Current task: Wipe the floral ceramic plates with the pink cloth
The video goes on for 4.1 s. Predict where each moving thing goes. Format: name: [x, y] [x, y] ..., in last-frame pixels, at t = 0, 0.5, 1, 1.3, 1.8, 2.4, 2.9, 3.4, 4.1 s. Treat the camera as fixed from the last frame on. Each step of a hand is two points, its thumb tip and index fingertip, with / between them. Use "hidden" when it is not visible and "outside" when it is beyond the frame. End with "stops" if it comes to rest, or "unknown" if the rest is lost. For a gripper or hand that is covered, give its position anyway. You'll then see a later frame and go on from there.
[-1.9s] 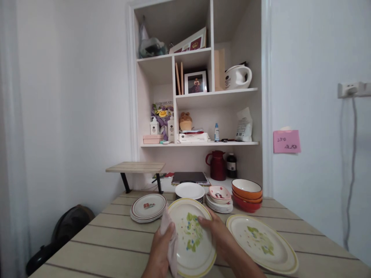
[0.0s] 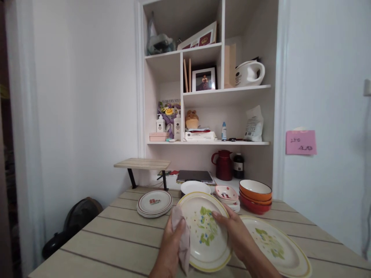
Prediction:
round yellow-rimmed floral plate: [204, 232] [198, 230] [193, 224] [191, 223] [190, 224] [192, 228] stops
pink cloth: [182, 235] [178, 233] [175, 230] [174, 229] [172, 226] [173, 227] [173, 227] stops
left hand: [186, 220]/[180, 208] [182, 219]/[183, 215] [178, 215]/[181, 210] [176, 215]/[175, 208] [176, 217]/[173, 209] [180, 218]/[176, 211] [180, 218]/[177, 212] stops
right hand: [213, 212]/[210, 201] [208, 213]/[209, 204] [207, 212]/[210, 203] [205, 213]/[203, 202] [203, 220]/[200, 205] [204, 223]/[198, 211] [204, 223]/[198, 213] stops

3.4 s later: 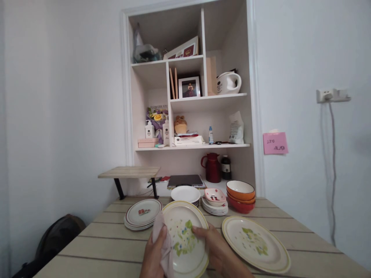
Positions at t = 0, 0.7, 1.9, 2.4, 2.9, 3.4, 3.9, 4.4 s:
round yellow-rimmed floral plate: [183, 239] [183, 240] [185, 230] [185, 226] [184, 238] [187, 245] [184, 230] [189, 246]
pink cloth: [163, 240] [164, 242] [165, 238] [171, 238] [161, 235] [164, 235] [168, 238] [169, 238]
left hand: [170, 228]/[168, 222] [169, 228]/[168, 224] [168, 227]/[167, 218] [174, 225]/[180, 219] [167, 225]/[168, 221] [171, 227]/[172, 224] [171, 226]/[178, 221] unknown
right hand: [192, 230]/[188, 222] [192, 230]/[188, 223] [195, 220]/[193, 206] [197, 219]/[203, 208] [195, 224]/[197, 206] [196, 224]/[198, 208] [196, 220]/[206, 208] [196, 223]/[198, 206]

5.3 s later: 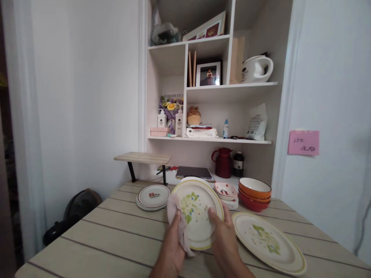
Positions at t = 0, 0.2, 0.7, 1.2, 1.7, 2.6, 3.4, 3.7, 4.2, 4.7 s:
round yellow-rimmed floral plate: [196, 215] [195, 215] [198, 226] [196, 225] [196, 210] [202, 222] [197, 211] [189, 213] [199, 219] [198, 225]
pink cloth: [179, 220] [179, 221] [175, 218] [173, 216] [182, 222] [178, 219] [181, 220] [168, 216] [177, 216] [174, 217]
left hand: [182, 211]/[188, 208] [181, 211]/[187, 207] [181, 213]/[182, 211] [180, 211]/[181, 208] [186, 213]/[190, 209] [185, 217]/[183, 213] [187, 212]/[190, 206] [178, 209]/[175, 203] [185, 215]/[182, 208] [182, 215]/[181, 207]
right hand: [211, 207]/[220, 198] [209, 207]/[216, 198] [211, 211]/[209, 195] [206, 209]/[208, 197] [209, 207]/[213, 198] [212, 211]/[206, 200] [211, 207]/[211, 199] [207, 204]/[207, 194] [215, 209]/[210, 195] [210, 208]/[205, 202]

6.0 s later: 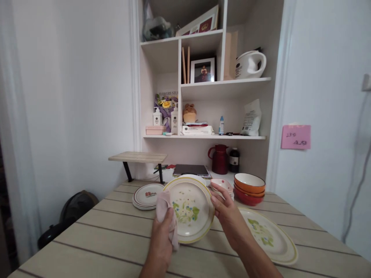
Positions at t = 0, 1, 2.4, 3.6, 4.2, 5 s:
round yellow-rimmed floral plate: [187, 210] [198, 222] [196, 211] [195, 218] [189, 209] [187, 212]
pink cloth: [167, 215] [177, 219] [174, 216] [171, 215] [170, 218] [168, 217]
left hand: [174, 208]/[172, 202] [185, 217]/[183, 211] [183, 212]/[182, 208] [177, 210]/[174, 206] stops
right hand: [212, 196]/[212, 185] [207, 207]/[205, 206] [210, 198]/[215, 182] [202, 211]/[200, 201] [197, 207]/[191, 205] [197, 208]/[192, 205]

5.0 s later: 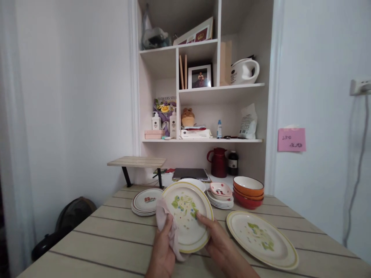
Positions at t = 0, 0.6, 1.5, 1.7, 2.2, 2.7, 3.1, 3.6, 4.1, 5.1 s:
round yellow-rimmed floral plate: [186, 217] [185, 218] [185, 219] [185, 219] [192, 221] [198, 226] [194, 226] [191, 224] [198, 205] [198, 217]
pink cloth: [168, 223] [166, 224] [166, 225] [165, 225] [169, 225] [174, 223] [170, 221] [167, 222] [181, 214] [175, 214]
left hand: [175, 215]/[175, 209] [174, 215]/[173, 210] [173, 215]/[173, 210] [173, 215]/[174, 211] [177, 215]/[174, 207] [183, 220]/[182, 220] [178, 217]/[178, 212] [174, 214]/[172, 207] [186, 205]/[188, 201] [182, 210]/[180, 203]
right hand: [197, 213]/[191, 210] [195, 216]/[192, 211] [193, 219]/[189, 212] [194, 219]/[189, 213] [205, 207]/[204, 196] [208, 215]/[202, 200] [204, 212]/[198, 205] [202, 211]/[196, 209] [210, 205]/[201, 200] [210, 207]/[208, 193]

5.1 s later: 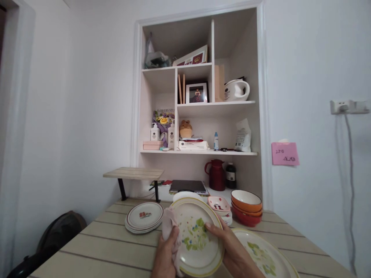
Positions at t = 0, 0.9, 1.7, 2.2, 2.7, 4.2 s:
round yellow-rimmed floral plate: [195, 236] [194, 232] [196, 233] [202, 240] [200, 243] [188, 226]
right hand: [208, 225]/[206, 209] [208, 221]/[207, 214] [209, 222]/[209, 207] [215, 225]/[212, 206] [210, 222]/[205, 214] [200, 225]/[199, 216]

